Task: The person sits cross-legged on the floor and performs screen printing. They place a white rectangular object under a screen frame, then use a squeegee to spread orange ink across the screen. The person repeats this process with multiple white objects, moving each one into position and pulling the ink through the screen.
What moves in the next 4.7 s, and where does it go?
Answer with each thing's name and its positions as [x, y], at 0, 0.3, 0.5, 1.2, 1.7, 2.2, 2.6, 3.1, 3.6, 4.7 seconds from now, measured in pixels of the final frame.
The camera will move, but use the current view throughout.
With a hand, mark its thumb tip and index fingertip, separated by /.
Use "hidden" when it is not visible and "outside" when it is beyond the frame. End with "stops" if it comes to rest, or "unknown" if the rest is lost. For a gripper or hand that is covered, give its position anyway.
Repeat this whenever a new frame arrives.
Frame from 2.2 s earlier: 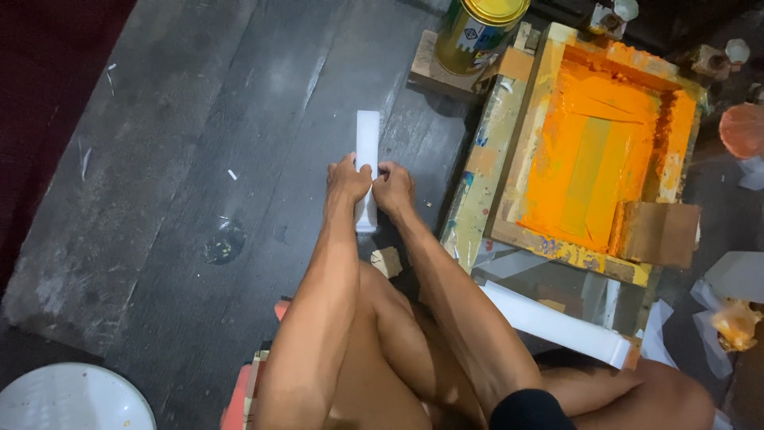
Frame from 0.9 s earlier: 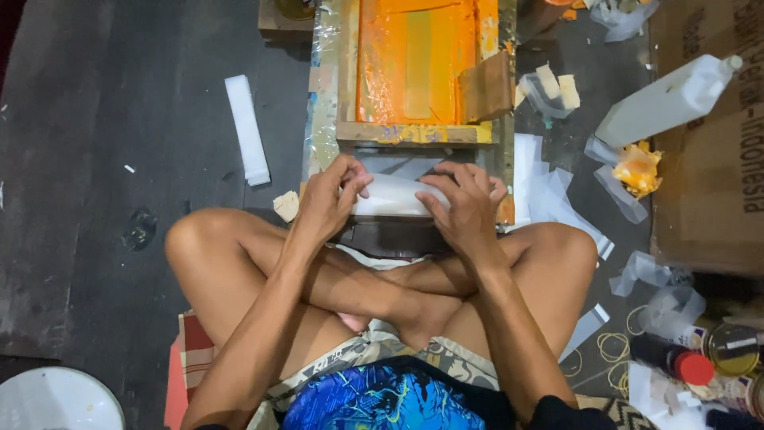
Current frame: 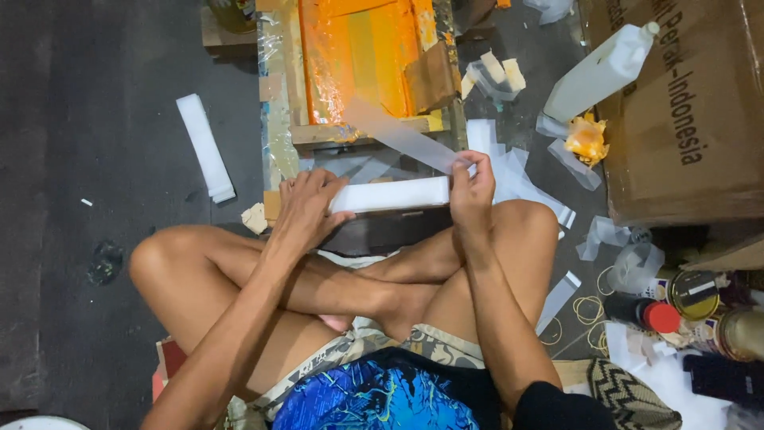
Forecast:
stack of white plastic strips: [392, 195] [388, 191] [388, 193] [385, 194] [380, 194] [378, 194] [377, 193] [373, 195] [366, 198] [366, 198]
single translucent plastic strip: [406, 137] [392, 150] [395, 148] [396, 150] [384, 140] [390, 143] [389, 145] [385, 139] [388, 153] [364, 99]
wooden screen frame with orange ink: [362, 50] [362, 50] [362, 50] [362, 50] [362, 50] [362, 50] [362, 50] [362, 50] [355, 41] outside
left hand: [351, 218]/[348, 184] [352, 211]/[354, 181] [351, 214]/[350, 186] [356, 210]/[352, 188] [354, 203]/[356, 182] [366, 216]/[364, 174] [368, 216]/[363, 174] [370, 219]/[366, 178] [307, 134]/[286, 125] [280, 40]/[250, 7]
right hand: [459, 164]/[458, 157] [445, 166]/[443, 156] [449, 165]/[445, 157] [452, 165]/[449, 159] [439, 151]/[434, 146] [444, 151]/[440, 140] [444, 151]/[437, 143] [444, 152]/[436, 142] [459, 163]/[437, 159] [368, 160]/[367, 139]

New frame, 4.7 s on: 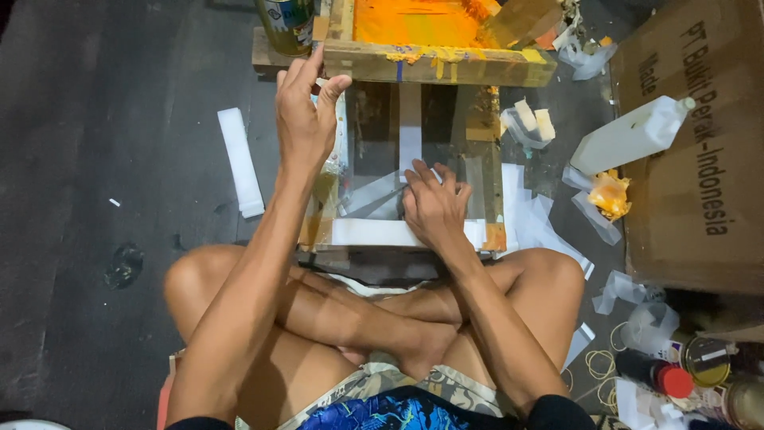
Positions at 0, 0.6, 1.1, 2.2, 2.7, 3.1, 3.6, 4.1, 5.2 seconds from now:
wooden screen frame with orange ink: [424, 24] [426, 20] [424, 22] [412, 81] [407, 74] stops
wooden squeegee: [523, 20] [523, 20] [523, 20] [523, 20] [459, 107] [415, 49] [412, 102] [415, 129] [409, 107]
left hand: [350, 77]/[326, 43] [349, 78]/[325, 44] [349, 79]/[326, 46] [344, 180]/[341, 157] [385, 101]/[346, 67] [382, 77]/[391, 61] [373, 124]/[389, 112] [388, 156]/[380, 148] [375, 129]/[384, 117]
right hand: [408, 192]/[408, 171] [408, 185]/[409, 166] [410, 188]/[406, 166] [431, 200]/[419, 190] [457, 138]/[465, 131] [430, 73]/[421, 60] [420, 121]/[418, 111] [430, 154]/[429, 126] [419, 128]/[419, 115]

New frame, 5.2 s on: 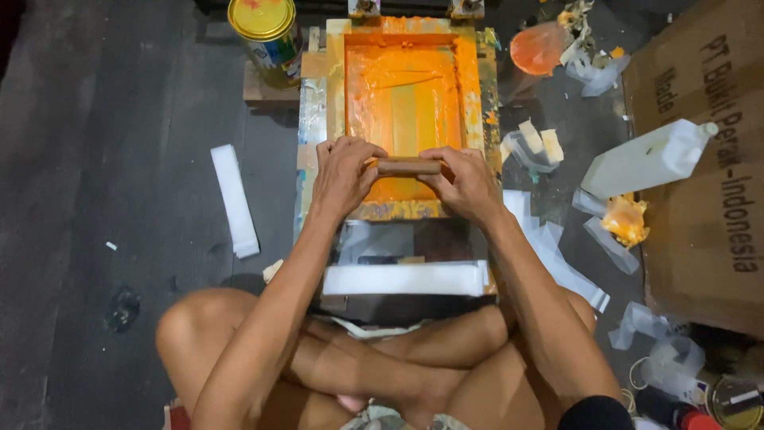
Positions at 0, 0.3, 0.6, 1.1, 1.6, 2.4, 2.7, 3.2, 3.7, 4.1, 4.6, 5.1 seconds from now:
wooden squeegee: [408, 167] [409, 189] [405, 161] [407, 85] [408, 163] [409, 124] [406, 88] [407, 153] [407, 160] [405, 93] [406, 127] [408, 173]
left hand: [377, 170]/[385, 158] [385, 198]/[382, 188] [387, 180]/[374, 174] [382, 99]/[375, 92] [379, 166]/[380, 154] [390, 146]/[377, 129] [391, 103]/[378, 91] [376, 159]/[379, 146] [389, 179]/[374, 167] [390, 111]/[375, 99] [376, 131]/[379, 123] [386, 186]/[379, 175]
right hand: [422, 172]/[422, 159] [424, 200]/[422, 180] [423, 181]/[433, 134] [422, 104]/[431, 75] [416, 171]/[427, 152] [419, 148]/[436, 99] [417, 109]/[432, 80] [418, 157]/[426, 138] [423, 182]/[429, 137] [418, 119]/[431, 77] [417, 135]/[427, 117] [428, 187]/[427, 160]

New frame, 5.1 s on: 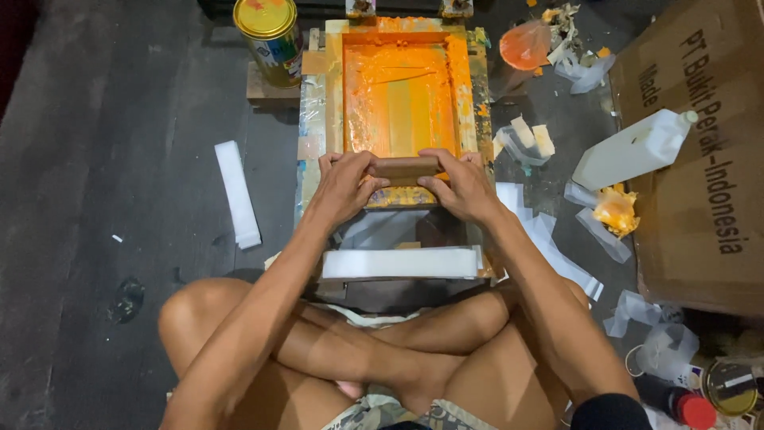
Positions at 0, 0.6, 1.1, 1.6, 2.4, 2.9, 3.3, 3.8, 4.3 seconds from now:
wooden squeegee: [405, 168] [400, 91] [397, 127] [406, 167] [400, 80] [401, 156] [399, 160] [399, 90] [401, 119]
left hand: [383, 182]/[376, 172] [386, 105]/[372, 98] [368, 132]/[373, 119] [379, 179]/[377, 167] [387, 89]/[371, 80] [376, 163]/[374, 151] [378, 172]/[369, 159] [384, 100]/[370, 95] [374, 124]/[376, 110]
right hand: [424, 183]/[423, 157] [414, 114]/[425, 77] [418, 133]/[421, 120] [427, 178]/[430, 163] [418, 99]/[431, 57] [420, 155]/[418, 149] [420, 175]/[423, 138] [418, 108]/[428, 68] [416, 122]/[422, 112]

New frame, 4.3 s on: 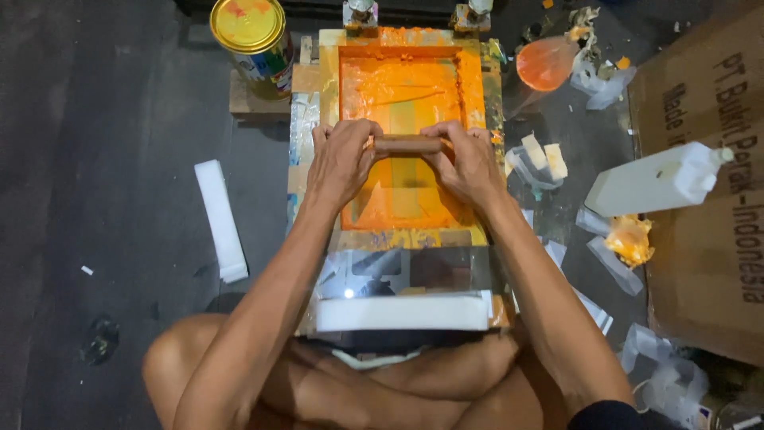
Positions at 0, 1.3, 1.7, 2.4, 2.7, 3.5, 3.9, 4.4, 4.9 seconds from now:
wooden squeegee: [407, 146] [403, 91] [404, 168] [400, 155] [404, 98] [405, 192] [402, 156] [406, 87] [404, 179]
left hand: [377, 150]/[379, 136] [380, 112]/[371, 97] [374, 168]/[373, 163] [381, 183]/[365, 169] [386, 122]/[370, 112] [375, 206]/[374, 195] [381, 181]/[366, 170] [387, 105]/[369, 94] [372, 180]/[375, 169]
right hand: [424, 148]/[431, 138] [420, 111]/[427, 74] [420, 169]/[427, 163] [419, 176]/[431, 132] [421, 120]/[433, 83] [424, 202]/[425, 183] [417, 180]/[431, 132] [419, 107]/[431, 76] [422, 180]/[426, 168]

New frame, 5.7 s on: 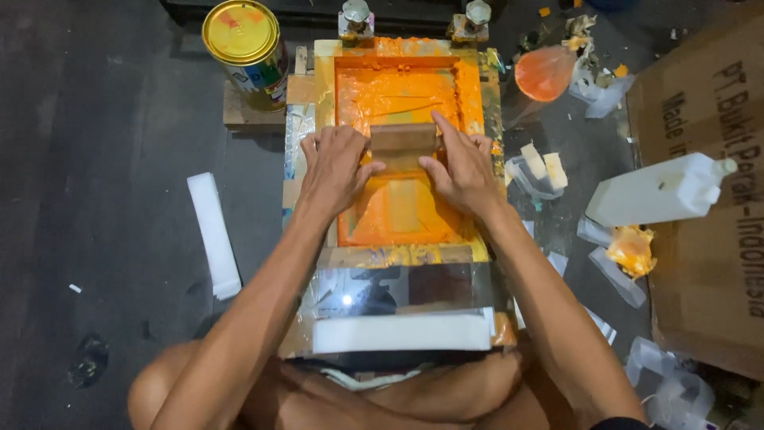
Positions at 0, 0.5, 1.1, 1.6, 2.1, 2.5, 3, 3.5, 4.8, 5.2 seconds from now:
wooden screen frame with orange ink: [400, 148] [400, 148] [400, 148] [400, 148] [400, 148] [400, 148] [400, 148] [400, 148] [400, 148] [414, 134]
wooden squeegee: [402, 141] [403, 146] [404, 210] [396, 134] [400, 157] [404, 219] [403, 162] [405, 124] [481, 175] [486, 175]
left hand: [384, 166]/[368, 151] [370, 147]/[374, 137] [371, 225]/[372, 213] [379, 156]/[364, 144] [375, 158]/[371, 147] [373, 223]/[371, 215] [382, 179]/[368, 163] [383, 135]/[377, 123] [394, 198]/[371, 169] [378, 211]/[338, 173]
right hand: [422, 159]/[432, 114] [417, 145]/[429, 139] [427, 224]/[428, 200] [413, 156]/[424, 104] [406, 156]/[409, 147] [417, 228]/[419, 207] [414, 181]/[426, 144] [415, 136]/[426, 122] [477, 183]/[493, 200] [485, 194]/[512, 188]

